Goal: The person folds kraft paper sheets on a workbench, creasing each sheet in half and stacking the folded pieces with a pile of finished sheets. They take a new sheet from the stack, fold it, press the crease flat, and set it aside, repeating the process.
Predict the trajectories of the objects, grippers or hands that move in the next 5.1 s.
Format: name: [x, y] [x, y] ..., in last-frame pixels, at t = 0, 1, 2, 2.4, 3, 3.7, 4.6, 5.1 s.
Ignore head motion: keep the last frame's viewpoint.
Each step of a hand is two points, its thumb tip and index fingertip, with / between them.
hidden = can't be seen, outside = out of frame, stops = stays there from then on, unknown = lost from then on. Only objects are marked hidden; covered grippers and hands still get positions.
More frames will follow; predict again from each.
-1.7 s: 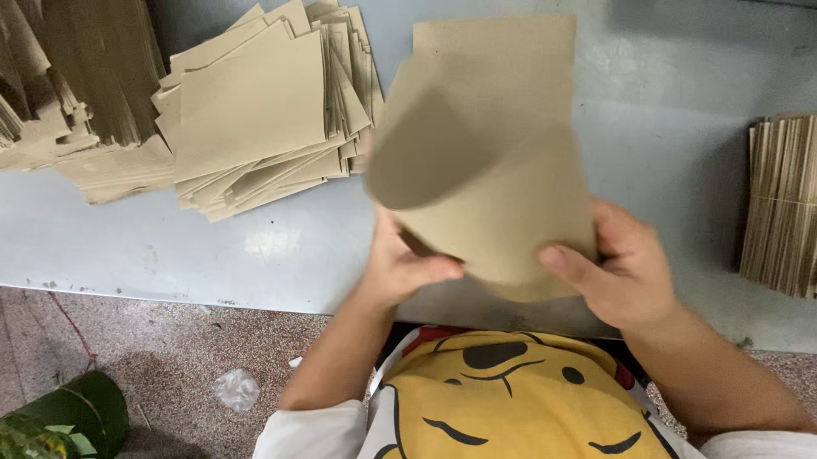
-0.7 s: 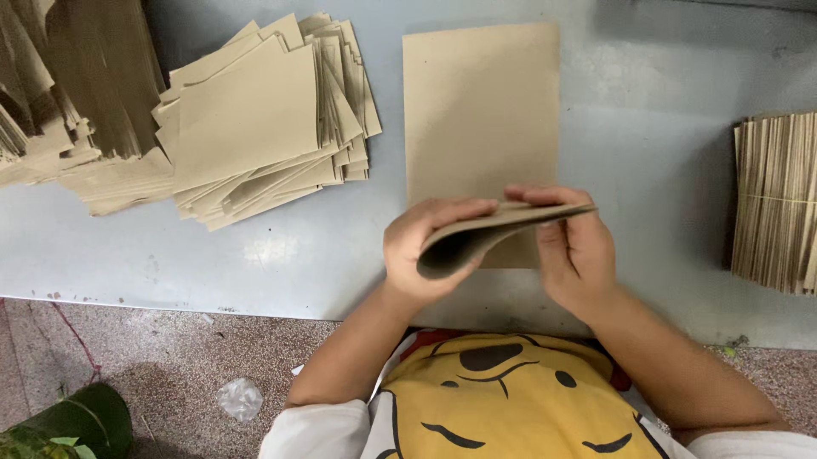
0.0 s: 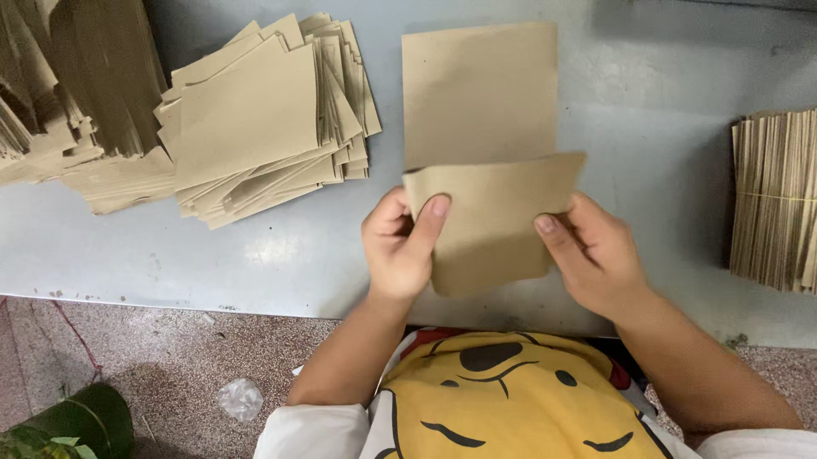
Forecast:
folded kraft paper sheets: [493, 222] [560, 278] hidden hidden hidden hidden hidden hidden
kraft paper sheet: [480, 115] [480, 115] [482, 141] [486, 159] [473, 145] [472, 143] [249, 85] [251, 105]
kraft paper sheet: hidden hidden hidden [476, 235] [476, 235] [476, 235] [476, 235] [482, 144]
left hand: [441, 206]/[441, 205] [489, 266]/[490, 248] [452, 267]/[445, 218] [433, 204]/[427, 180] [421, 191]/[419, 165] [429, 209]/[412, 168] [226, 170]/[231, 139] [453, 285]/[447, 260]
right hand: [539, 215]/[527, 206] [622, 171]/[618, 178] [513, 257]/[513, 247] [552, 222]/[552, 129] [518, 158]/[557, 96] [501, 260]/[503, 189] [508, 264]/[505, 240] [515, 282]/[504, 244]

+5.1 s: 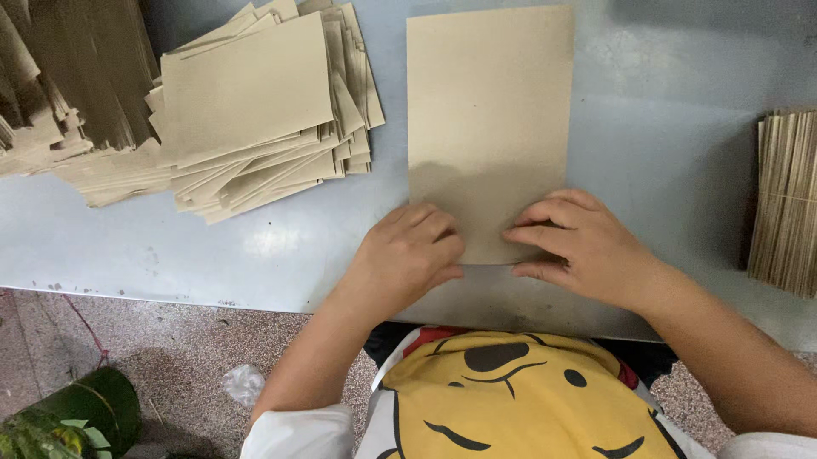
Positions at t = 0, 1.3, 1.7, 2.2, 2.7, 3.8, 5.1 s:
kraft paper sheet: [489, 135] [479, 139] [476, 137] [476, 137] [472, 126] [233, 96] [233, 96]
kraft paper sheet: hidden [482, 235] [482, 235] [482, 235] [482, 235] [486, 132] [478, 119]
left hand: [456, 280]/[450, 254] [430, 173]/[422, 141] [447, 202]/[418, 153] [432, 226]/[454, 198] [402, 204]/[421, 170] [456, 262]/[453, 248] [417, 152]/[395, 119]
right hand: [520, 277]/[509, 238] [537, 171]/[570, 109] [503, 206]/[498, 178] [535, 247]/[540, 177] [508, 257]/[511, 232] [520, 269]/[504, 224] [538, 140]/[564, 85]

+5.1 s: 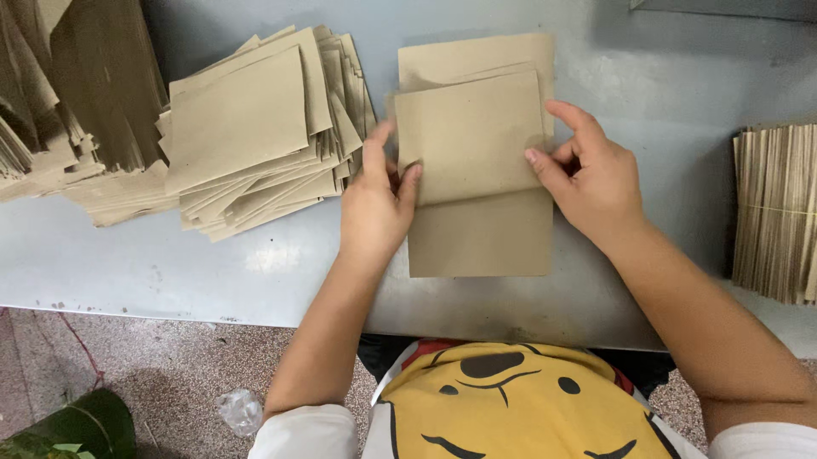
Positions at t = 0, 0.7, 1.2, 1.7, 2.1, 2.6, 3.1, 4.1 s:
kraft paper sheet: [472, 138] [467, 130] [467, 127] [232, 93] [247, 112] stops
kraft paper sheet: [480, 236] [480, 236] [480, 236] [480, 236] [484, 154] [480, 143] [479, 145] [500, 140]
left hand: [414, 170]/[393, 138] [436, 192]/[408, 147] [454, 194]/[471, 166] [244, 187]/[245, 146] [414, 271]/[433, 230] [426, 194]/[401, 137] [429, 202]/[423, 170] [449, 207]/[464, 175]
right hand: [530, 156]/[553, 104] [458, 259]/[455, 194] [509, 274]/[511, 245] [507, 274]/[503, 259] [531, 287]/[535, 275] [543, 182]/[586, 108] [526, 202]/[517, 157] [511, 275]/[507, 239]

